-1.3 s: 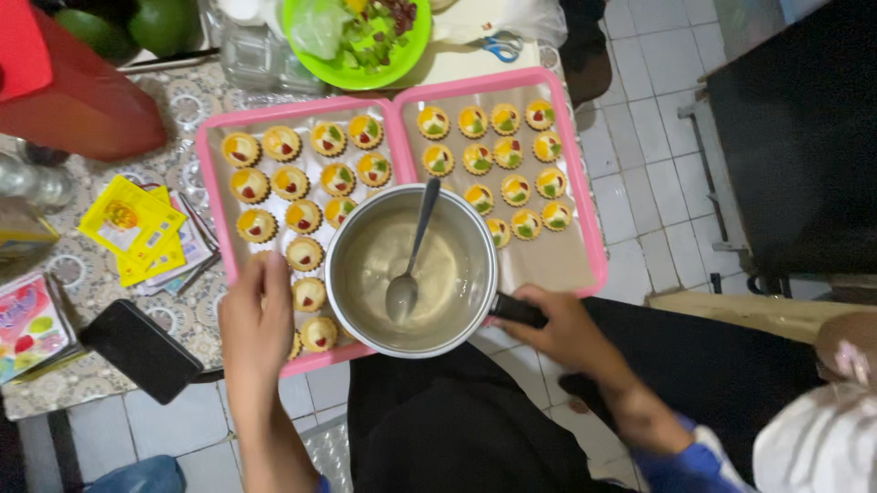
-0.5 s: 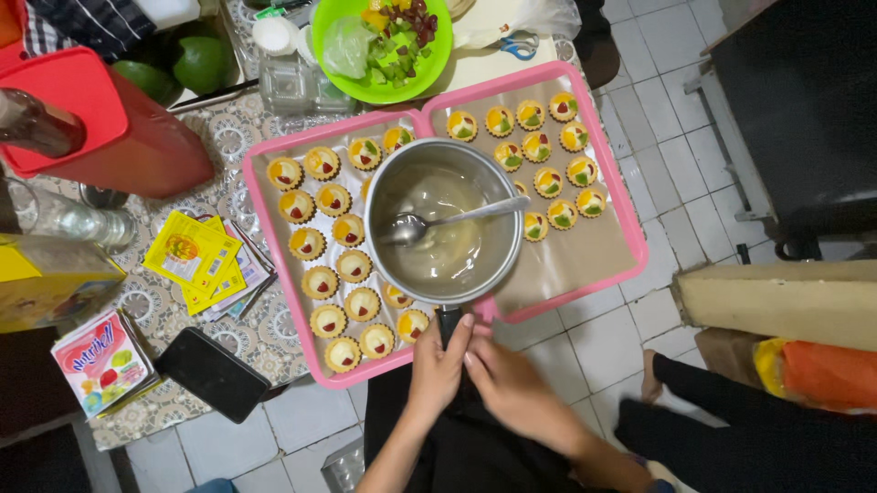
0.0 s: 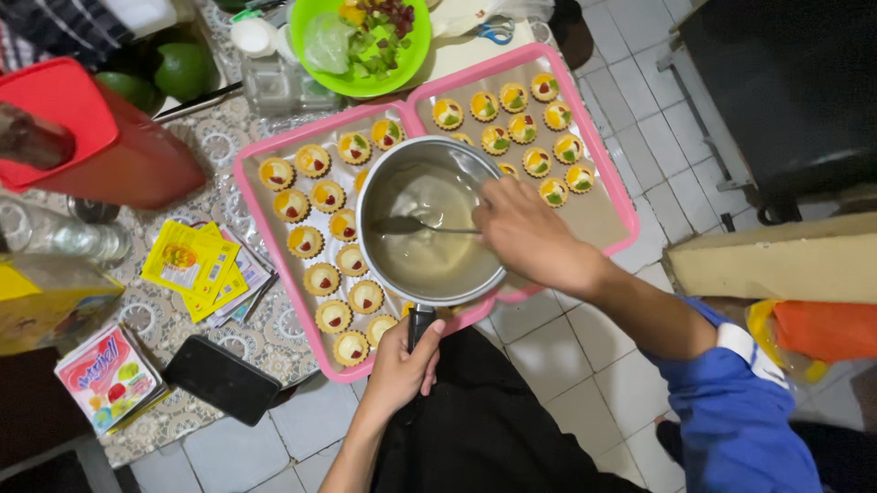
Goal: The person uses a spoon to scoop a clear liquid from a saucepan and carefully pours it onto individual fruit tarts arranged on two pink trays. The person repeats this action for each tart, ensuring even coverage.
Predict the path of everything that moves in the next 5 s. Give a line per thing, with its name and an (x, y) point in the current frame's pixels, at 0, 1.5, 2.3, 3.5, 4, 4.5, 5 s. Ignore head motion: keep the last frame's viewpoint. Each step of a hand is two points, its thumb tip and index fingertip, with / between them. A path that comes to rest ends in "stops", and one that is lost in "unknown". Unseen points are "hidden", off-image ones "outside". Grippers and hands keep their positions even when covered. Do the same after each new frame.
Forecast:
metal saucepan with black handle: (436, 220) (543, 165) (535, 162) (562, 150) (563, 154) (557, 153) (517, 156)
metal spoon: (438, 229) (604, 183) (598, 172) (648, 160) (650, 162) (648, 167) (656, 181)
left hand: (442, 321)/(427, 356) (553, 252)/(546, 272) (544, 250)/(535, 269) (565, 236)/(554, 255) (566, 239)/(554, 259) (561, 239)/(552, 257) (531, 241)/(525, 259)
right hand: (477, 242)/(485, 222) (606, 190)/(596, 195) (628, 161)/(608, 171) (678, 159)/(658, 168) (679, 158)/(660, 168) (685, 165)/(668, 172) (690, 184)/(672, 189)

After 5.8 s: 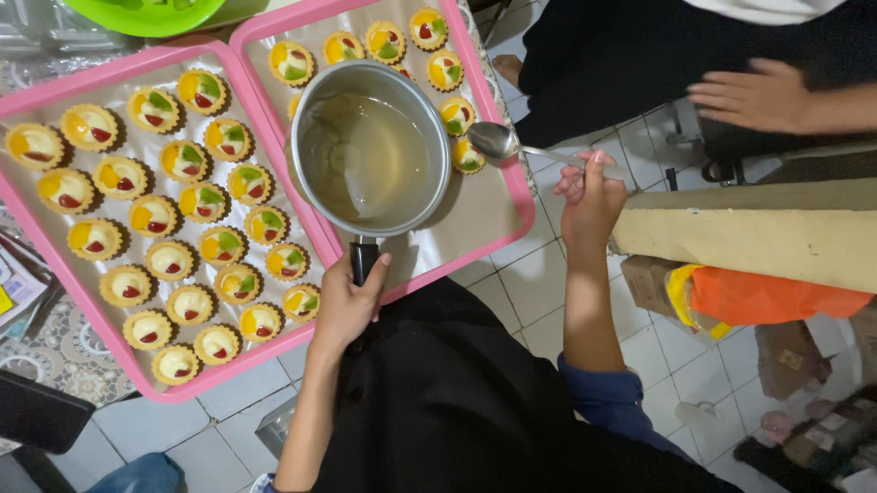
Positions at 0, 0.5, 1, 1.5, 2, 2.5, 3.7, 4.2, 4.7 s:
metal saucepan with black handle: (370, 148) (331, 165) (313, 170) (321, 167) (322, 166) (325, 165) (376, 151) (374, 146) (333, 152)
metal spoon: (543, 153) (530, 135) (527, 130) (528, 126) (529, 127) (535, 124) (473, 164) (526, 158) (532, 171)
left hand: (385, 257)/(378, 278) (360, 276)/(355, 298) (350, 281)/(349, 300) (354, 278)/(351, 299) (356, 277)/(352, 299) (357, 277)/(353, 299) (389, 265)/(382, 287) (388, 258)/(379, 280) (360, 266)/(355, 286)
right hand: (602, 154)/(584, 156) (578, 132)/(562, 135) (573, 124)/(558, 128) (572, 119)/(556, 123) (578, 123)/(561, 127) (586, 121)/(567, 124) (526, 145)/(508, 153) (585, 153)/(566, 157) (578, 168)/(563, 170)

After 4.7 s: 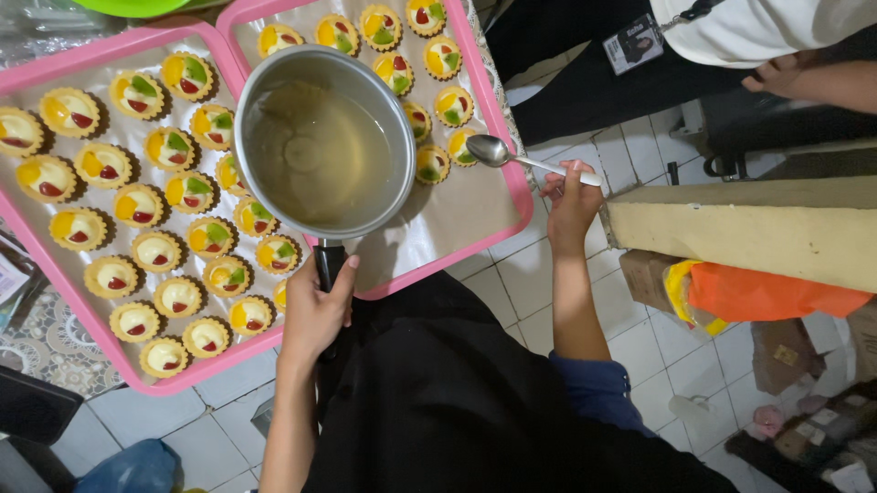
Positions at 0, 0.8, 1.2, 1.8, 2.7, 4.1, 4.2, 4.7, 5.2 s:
metal saucepan with black handle: (325, 141) (334, 148) (335, 150) (334, 150) (364, 139) (344, 79) (347, 80) (296, 71) (275, 90)
metal spoon: (532, 163) (538, 160) (542, 158) (538, 148) (510, 143) (454, 107) (462, 100) (518, 87) (518, 86)
left hand: (353, 260)/(347, 280) (360, 264)/(353, 288) (359, 266)/(354, 290) (360, 265)/(354, 289) (381, 254)/(372, 277) (350, 192)/(340, 215) (351, 191)/(341, 215) (322, 193)/(317, 217) (308, 210)/(288, 240)
right hand: (579, 161)/(564, 163) (583, 157)/(568, 160) (586, 157)/(572, 159) (581, 144)/(567, 148) (579, 135)/(551, 139) (514, 91)/(497, 102) (524, 88)/(506, 97) (571, 91)/(555, 95) (565, 87)/(551, 93)

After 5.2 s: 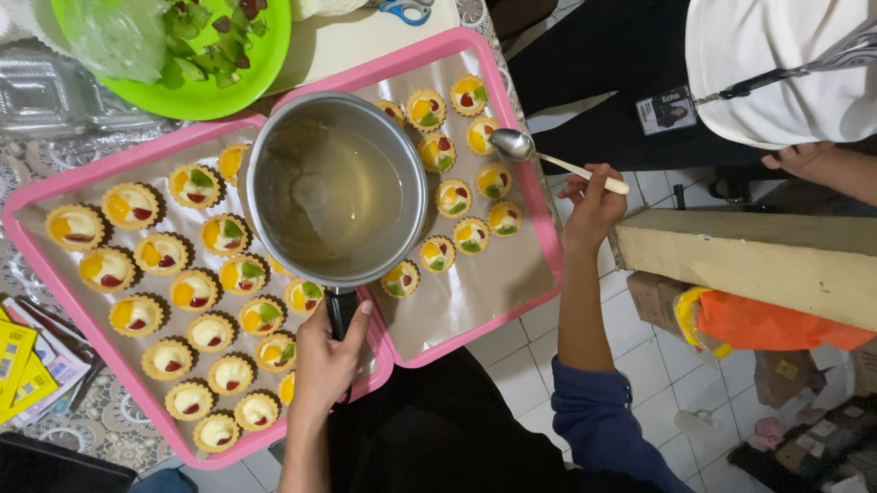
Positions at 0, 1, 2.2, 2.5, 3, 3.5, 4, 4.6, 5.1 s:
metal saucepan with black handle: (336, 189) (335, 193) (347, 192) (350, 186) (372, 173) (372, 157) (327, 143) (310, 155) (313, 157)
metal spoon: (556, 162) (553, 153) (559, 158) (562, 150) (451, 188) (476, 162) (541, 123) stops
left hand: (368, 304)/(349, 333) (367, 309)/(346, 334) (373, 304)/(366, 330) (371, 302)/(365, 325) (383, 288)/(375, 312) (382, 273)/(375, 296) (358, 267)/(354, 290) (348, 273)/(341, 300) (349, 276)/(344, 301)
right hand: (604, 167)/(589, 169) (598, 155)/(584, 157) (602, 164)/(588, 164) (622, 164)/(600, 162) (491, 175)/(477, 182) (538, 149)/(521, 157) (593, 131)/(575, 133) (587, 121)/(571, 123) (580, 118)/(566, 121)

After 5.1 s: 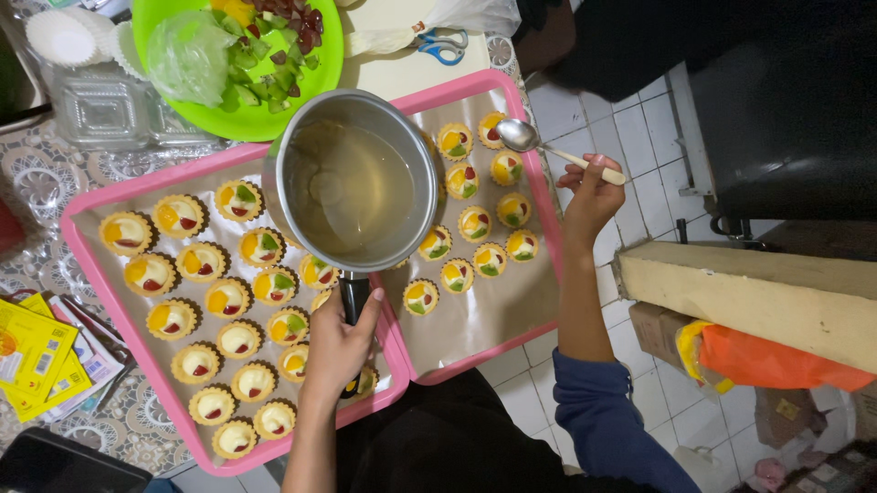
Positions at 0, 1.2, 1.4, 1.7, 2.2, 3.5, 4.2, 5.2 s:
metal saucepan with black handle: (356, 181) (377, 184) (383, 187) (379, 190) (353, 190) (329, 195) stops
metal spoon: (560, 153) (485, 195) (473, 202) (482, 199) (530, 168) (526, 157) (516, 152) (511, 160)
left hand: (381, 293)/(374, 316) (395, 299)/(392, 317) (401, 302)/(395, 323) (400, 304)/(394, 324) (380, 304)/(374, 328) (365, 309)/(359, 332) stops
right hand: (600, 157)/(586, 159) (537, 188)/(516, 195) (518, 196)/(502, 201) (538, 186)/(518, 193) (587, 174)/(565, 176) (565, 158)/(552, 160) (549, 154)/(538, 155) (538, 165)/(526, 169)

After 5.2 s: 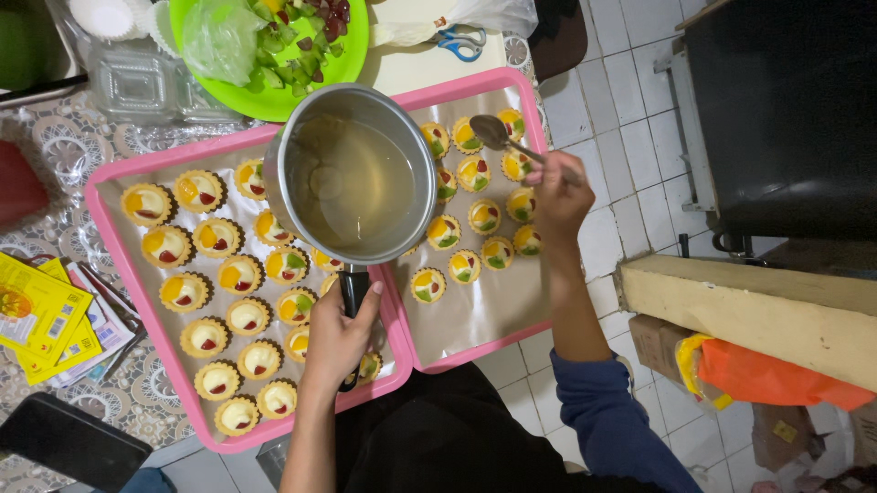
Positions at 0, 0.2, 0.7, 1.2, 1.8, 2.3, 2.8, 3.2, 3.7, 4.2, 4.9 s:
metal saucepan with black handle: (355, 174) (361, 175) (388, 180) (394, 181) (345, 177) (349, 183) (352, 183) (353, 181) (361, 185) (400, 202) (397, 208)
metal spoon: (525, 151) (537, 152) (465, 202) (496, 199) (542, 192) (541, 190) (547, 185) (544, 184) (549, 186) (470, 228) (518, 227)
left hand: (383, 287)/(376, 310) (386, 288)/(379, 312) (404, 294)/(397, 316) (409, 296)/(400, 318) (372, 288)/(366, 309) (376, 294)/(370, 317) (380, 295)/(375, 317) (379, 294)/(373, 316) (384, 299)/(377, 320) (416, 315)/(404, 339) (405, 315)/(398, 337)
right hand: (551, 157)/(539, 160) (596, 161)/(572, 159) (515, 194)/(498, 198) (552, 191)/(534, 197) (586, 195)/(572, 196) (584, 190)/(568, 192) (589, 188)/(574, 188) (586, 183)/(571, 185) (603, 190)/(583, 190) (514, 222)/(499, 224) (577, 223)/(557, 223)

